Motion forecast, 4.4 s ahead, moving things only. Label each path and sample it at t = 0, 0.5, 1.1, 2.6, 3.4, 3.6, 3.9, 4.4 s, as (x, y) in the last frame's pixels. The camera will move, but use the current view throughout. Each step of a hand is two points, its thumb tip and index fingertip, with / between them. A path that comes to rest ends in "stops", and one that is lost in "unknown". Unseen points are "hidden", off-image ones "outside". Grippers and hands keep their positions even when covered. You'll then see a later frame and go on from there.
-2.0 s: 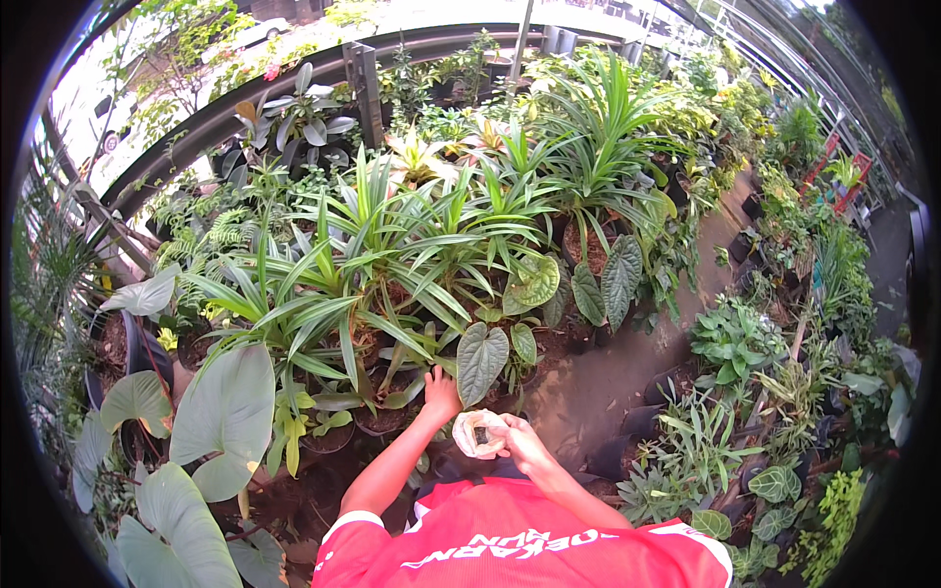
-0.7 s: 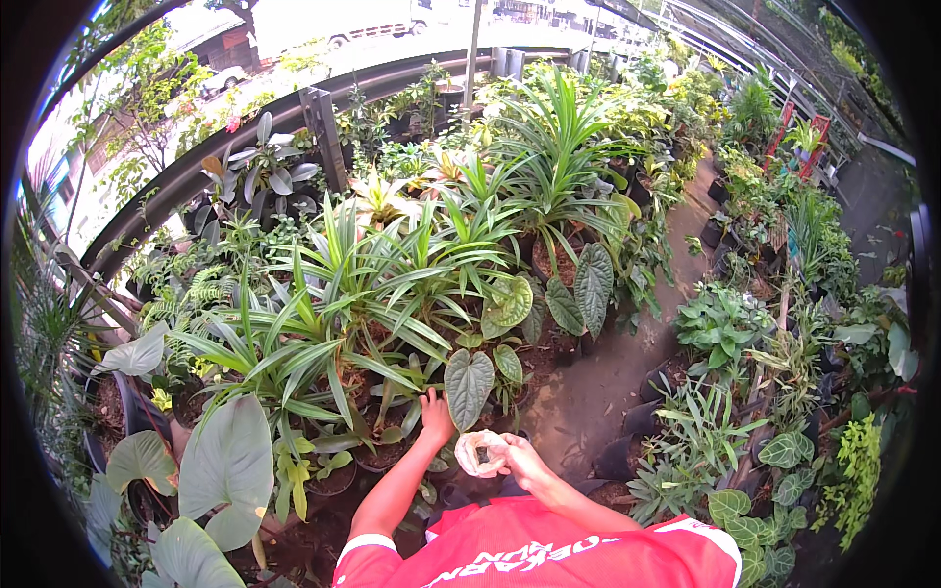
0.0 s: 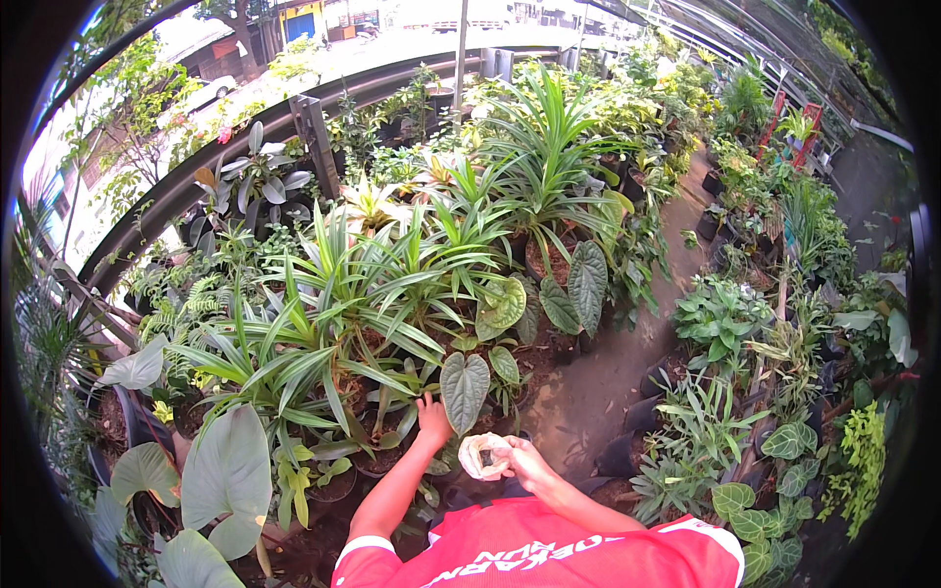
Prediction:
left hand: (455, 417)/(445, 398) (452, 417)/(440, 398) (455, 421)/(445, 403) (453, 427)/(445, 401) (449, 428)/(445, 413) (437, 432)/(436, 417) (470, 450)/(463, 448) (484, 476)/(475, 469)
right hand: (496, 448)/(496, 447) (500, 450)/(499, 448) (503, 454)/(502, 450) (503, 456)/(505, 454) (503, 456)/(502, 451) (500, 454)/(499, 450) (489, 455)/(490, 452) (480, 459)/(481, 457)

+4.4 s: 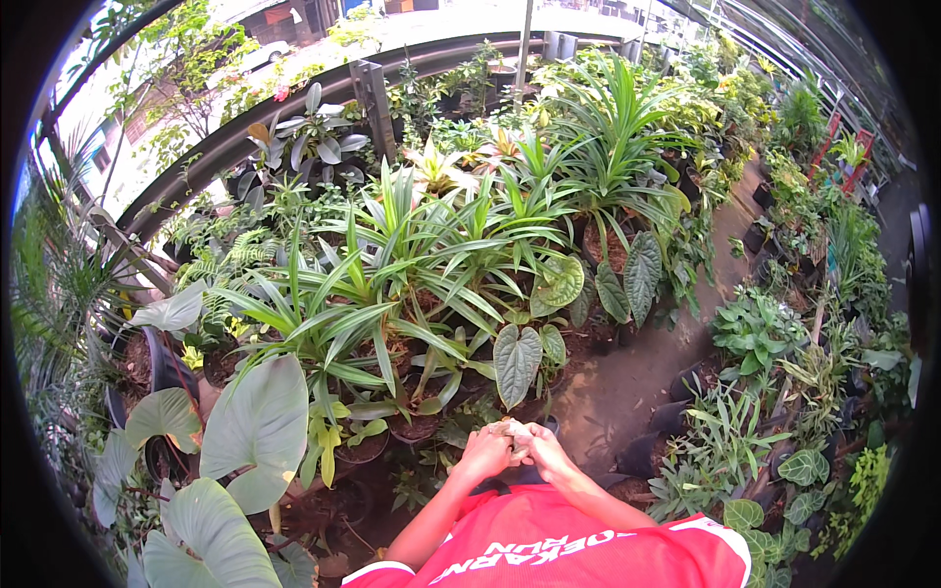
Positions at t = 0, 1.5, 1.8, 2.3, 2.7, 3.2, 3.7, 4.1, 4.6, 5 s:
left hand: (517, 454)/(508, 445) (511, 440)/(510, 436) (517, 442)/(513, 436) (525, 453)/(508, 451) (524, 453)/(510, 448) (519, 449)/(512, 439) (521, 448)/(508, 444) (515, 449)/(508, 444) (493, 419)/(490, 414) (485, 382)/(480, 380)

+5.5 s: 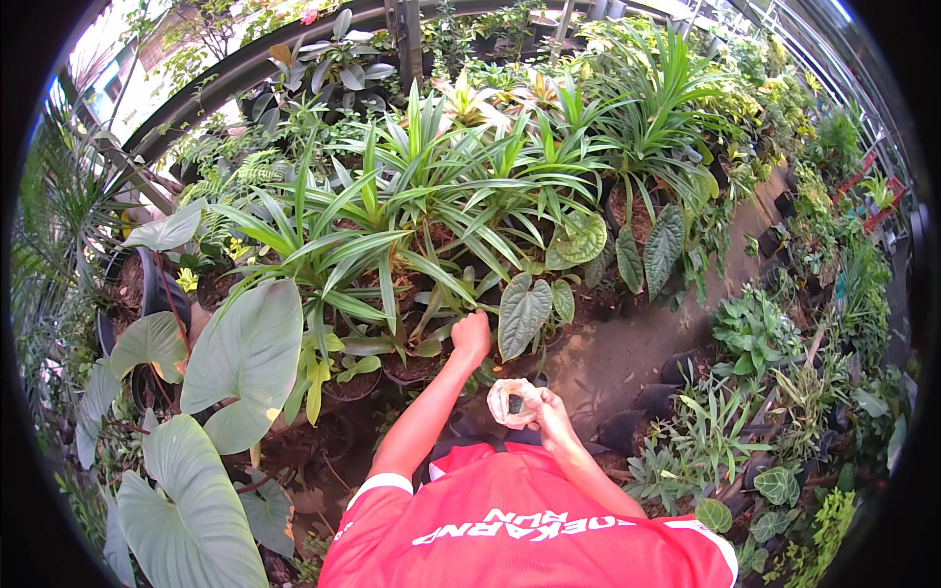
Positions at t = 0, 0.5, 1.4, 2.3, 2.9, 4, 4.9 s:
left hand: (480, 326)/(478, 321) (489, 329)/(487, 331) (492, 336)/(485, 338) (499, 359)/(490, 340) (497, 356)/(490, 328) (491, 355)/(480, 326) (500, 354)/(489, 329)

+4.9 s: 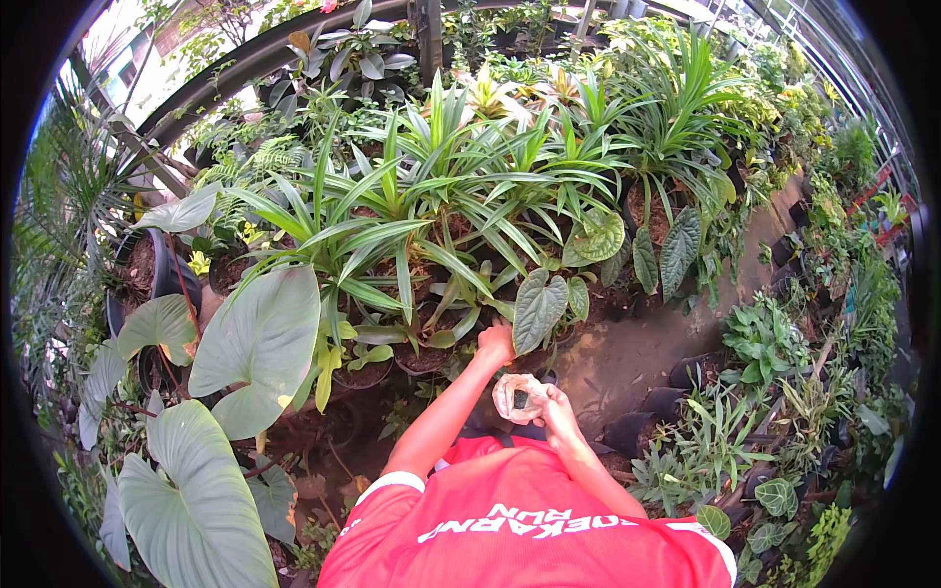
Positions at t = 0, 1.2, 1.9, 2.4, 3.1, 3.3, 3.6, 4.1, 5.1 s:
small clear plastic bag of granules: (519, 398) (521, 392) (527, 369) (523, 367) (512, 382) (504, 387) (487, 394) stops
left hand: (512, 349)/(502, 323) (524, 346)/(510, 322) (472, 374)/(458, 365) (454, 379)/(438, 362) (456, 378)/(437, 359) (453, 375)/(437, 359) stops
right hand: (534, 396)/(533, 393) (534, 388)/(533, 385) (537, 360)/(535, 358) (534, 358)/(529, 356) (524, 374)/(522, 371) (516, 379)/(515, 377) (499, 386)/(499, 384) stops

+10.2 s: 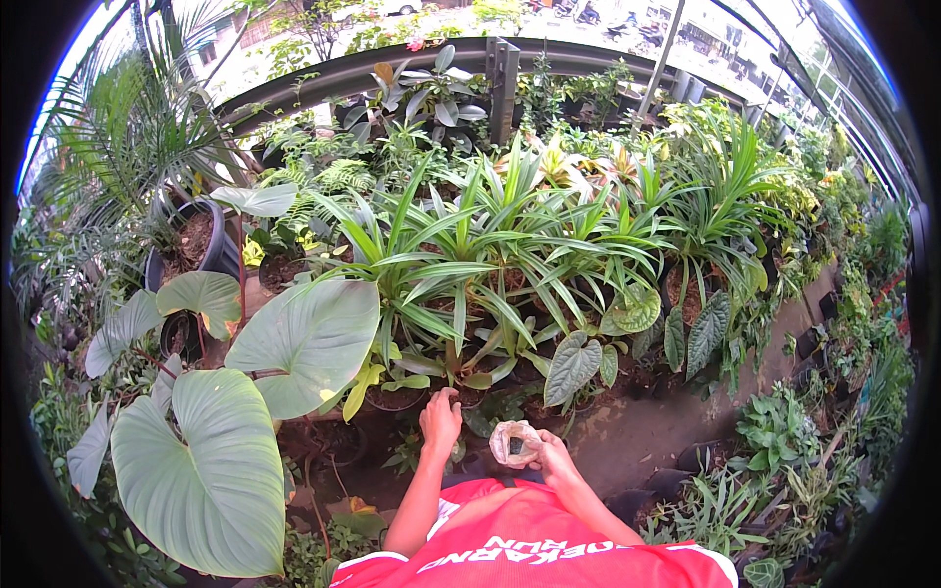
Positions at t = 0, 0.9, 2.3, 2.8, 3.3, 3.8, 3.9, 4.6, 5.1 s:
left hand: (461, 401)/(453, 397) (513, 453)/(510, 451) (526, 461)/(518, 456) (514, 451)/(513, 445) (516, 445)/(510, 437) (512, 441)/(507, 433) (505, 435)/(501, 426) (472, 401)/(467, 399) (469, 396)/(464, 395)

